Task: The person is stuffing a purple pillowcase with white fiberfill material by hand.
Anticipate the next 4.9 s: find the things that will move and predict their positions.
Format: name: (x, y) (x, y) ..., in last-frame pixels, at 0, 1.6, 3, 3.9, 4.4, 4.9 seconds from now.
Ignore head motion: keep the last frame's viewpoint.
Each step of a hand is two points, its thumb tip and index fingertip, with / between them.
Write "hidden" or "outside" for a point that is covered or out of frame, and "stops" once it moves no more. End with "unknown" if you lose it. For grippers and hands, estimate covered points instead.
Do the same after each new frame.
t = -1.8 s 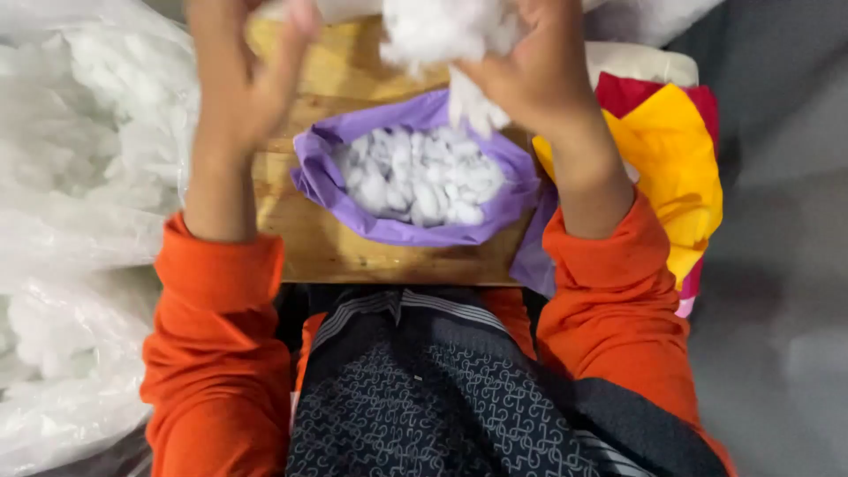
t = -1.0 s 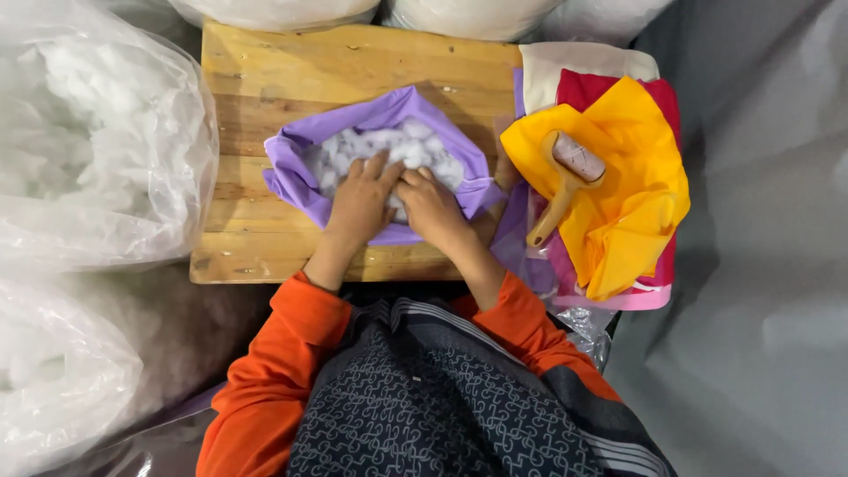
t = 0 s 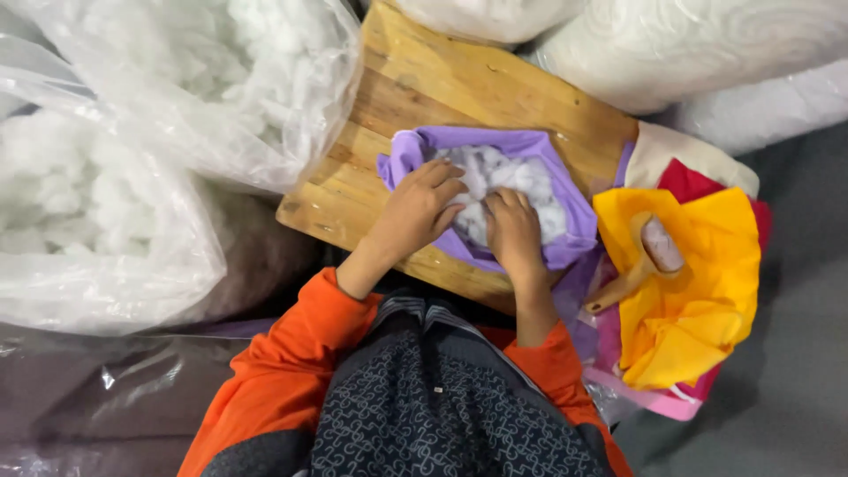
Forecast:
left hand: (458, 206)/(462, 191) (401, 159)/(378, 99) (464, 126)/(460, 87) unknown

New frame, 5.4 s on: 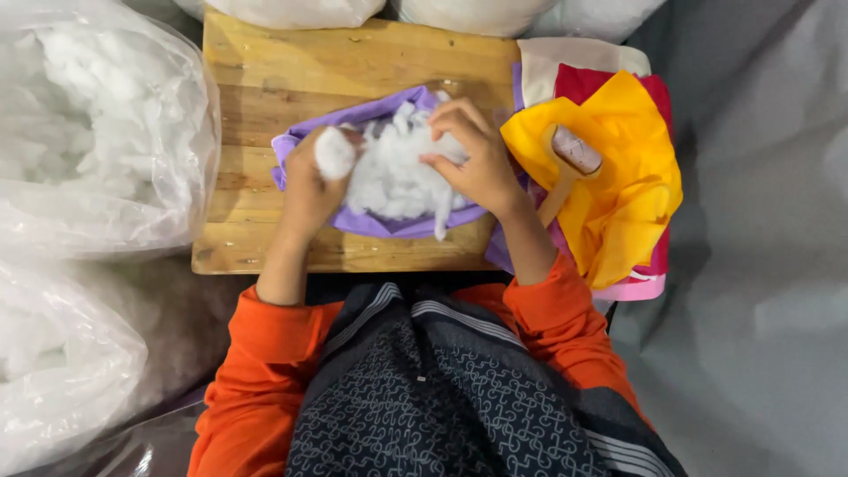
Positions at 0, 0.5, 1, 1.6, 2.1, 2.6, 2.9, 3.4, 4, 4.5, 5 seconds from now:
purple pillowcase: (391, 166) (390, 167) (388, 165) (387, 166) (384, 176) (385, 182) (380, 189) (394, 176) (401, 156) (405, 202) (427, 240)
handful of white fiberfill: (400, 166) (396, 171) (394, 158) (368, 168) hidden hidden hidden hidden hidden hidden hidden
left hand: (364, 152)/(361, 138) (369, 182)/(366, 155) (415, 229)/(421, 143) (391, 175)/(402, 147) (282, 182)/(299, 191) (294, 181)/(288, 178) (287, 195)/(276, 172) (259, 160)/(277, 156) (228, 177)/(216, 135) (207, 200)/(266, 128) (210, 201)/(143, 151)
right hand: (417, 149)/(436, 136) (429, 176)/(421, 168) (432, 212)/(420, 184) (410, 168)/(403, 157) (485, 181)/(475, 171) (483, 165)/(479, 171) (477, 178)/(488, 178) (524, 158)/(501, 159) (572, 149)/(583, 129) (594, 162)/(569, 141) (649, 234)/(673, 211)

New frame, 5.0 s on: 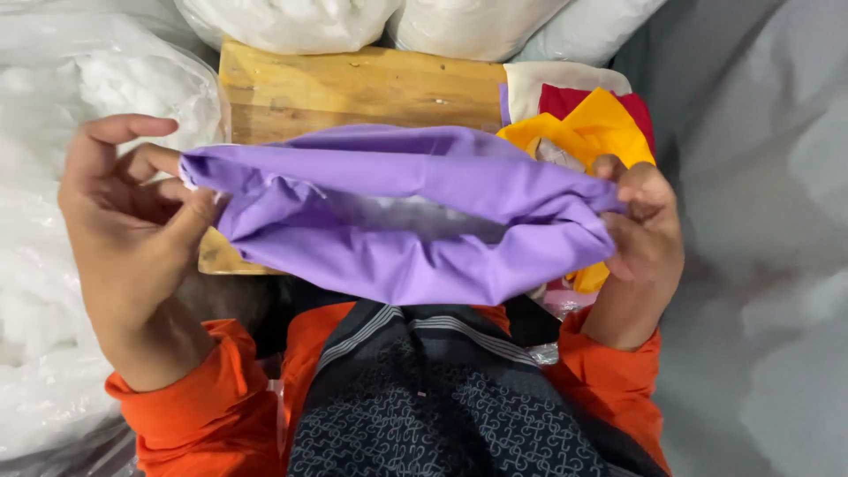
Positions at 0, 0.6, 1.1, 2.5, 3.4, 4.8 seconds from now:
purple pillowcase: (404, 212) (387, 283) (397, 114) (384, 168) (386, 153) (382, 176)
left hand: (216, 176)/(162, 131) (182, 316)/(246, 313) (123, 158)/(160, 105) (387, 113)/(367, 80) (326, 60)/(256, 37) (344, 127)/(320, 98)
right hand: (615, 215)/(632, 191) (616, 264)/(583, 271) (599, 144)/(661, 133) (389, 118)/(390, 89) (398, 113)/(406, 79) (407, 136)/(411, 103)

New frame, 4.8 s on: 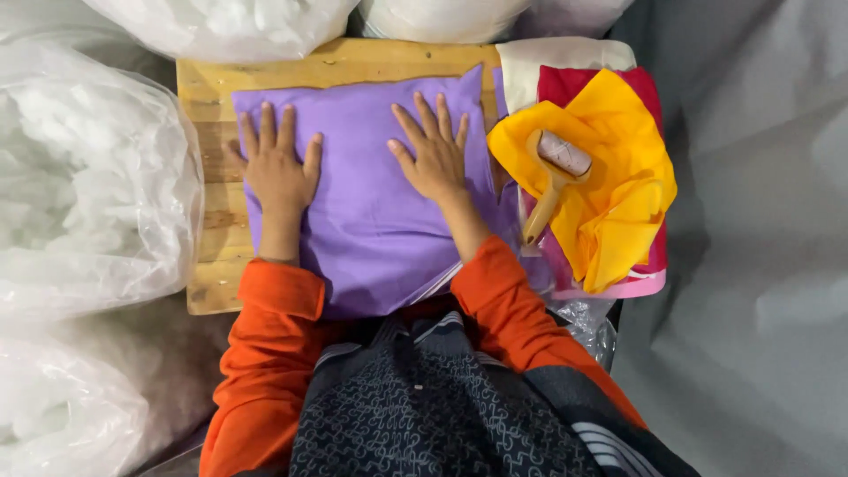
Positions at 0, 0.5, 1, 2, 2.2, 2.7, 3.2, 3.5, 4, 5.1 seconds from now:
purple pillowcase: (368, 192) (365, 191) (370, 181) (363, 192) (368, 191) (365, 203) (341, 226) (311, 269) (346, 156) (371, 212)
left hand: (322, 143)/(292, 113) (345, 153)/(302, 115) (360, 139)/(349, 108) (341, 169)/(306, 130) (295, 181)/(238, 154) (293, 261)/(293, 265) (366, 279)/(338, 198) (440, 373)/(310, 267) (449, 247)/(553, 193) (287, 173)/(230, 171)
right hand: (391, 146)/(393, 111) (385, 144)/(388, 110) (386, 130)/(389, 97) (398, 165)/(401, 127) (479, 177)/(479, 157) (401, 293)/(389, 257) (385, 280)/(423, 226) (400, 311)/(374, 262) (406, 290)/(357, 287) (423, 119)/(467, 91)

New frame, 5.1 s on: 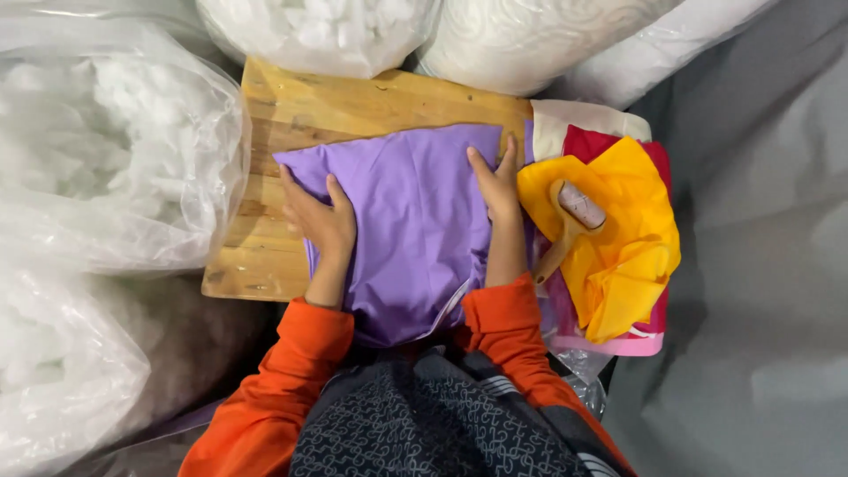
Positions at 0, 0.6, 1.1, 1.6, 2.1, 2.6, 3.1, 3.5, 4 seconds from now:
purple pillowcase: (404, 225) (420, 204) (411, 181) (404, 195) (402, 191) (401, 193) (401, 195) (412, 200) (408, 224)
left hand: (334, 176)/(283, 165) (329, 134)/(284, 125) (370, 121)/(343, 90) (387, 156)/(377, 116) (402, 168)/(400, 133) (386, 159)/(358, 118) (367, 148)/(336, 114) (361, 144)/(337, 116) (413, 278)/(423, 266)
right hand: (468, 148)/(510, 131) (510, 132)/(553, 113) (511, 134)/(539, 108) (431, 143)/(441, 108) (400, 164)/(399, 132) (442, 144)/(457, 115) (427, 164)/(439, 131) (469, 268)/(471, 238) (489, 290)/(481, 288)

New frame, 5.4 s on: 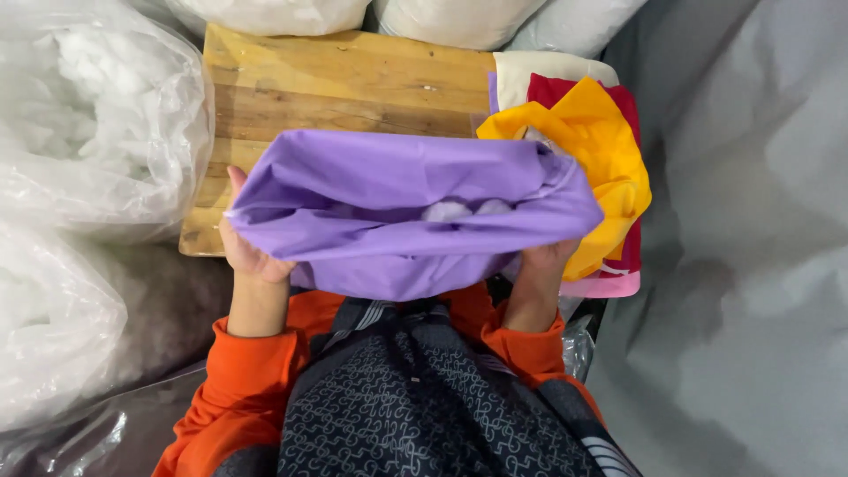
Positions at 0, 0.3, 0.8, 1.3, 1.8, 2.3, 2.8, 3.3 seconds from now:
purple pillowcase: (413, 212) (367, 183) (386, 180) (379, 176) (377, 205) (391, 166) (376, 159) (376, 152)
left hand: (197, 178)/(264, 148) (192, 175)/(271, 136) (283, 182)/(259, 153) (272, 155)/(289, 152) (274, 165)/(277, 144) (272, 164)/(289, 136) (268, 166)/(248, 120) (366, 151)/(370, 148)
right hand: (490, 230)/(509, 185) (467, 221)/(527, 164) (524, 175)/(522, 161) (462, 217)/(491, 169) (525, 165)/(503, 162) (512, 151)/(511, 133) (493, 157)/(493, 138) (511, 161)/(522, 137)

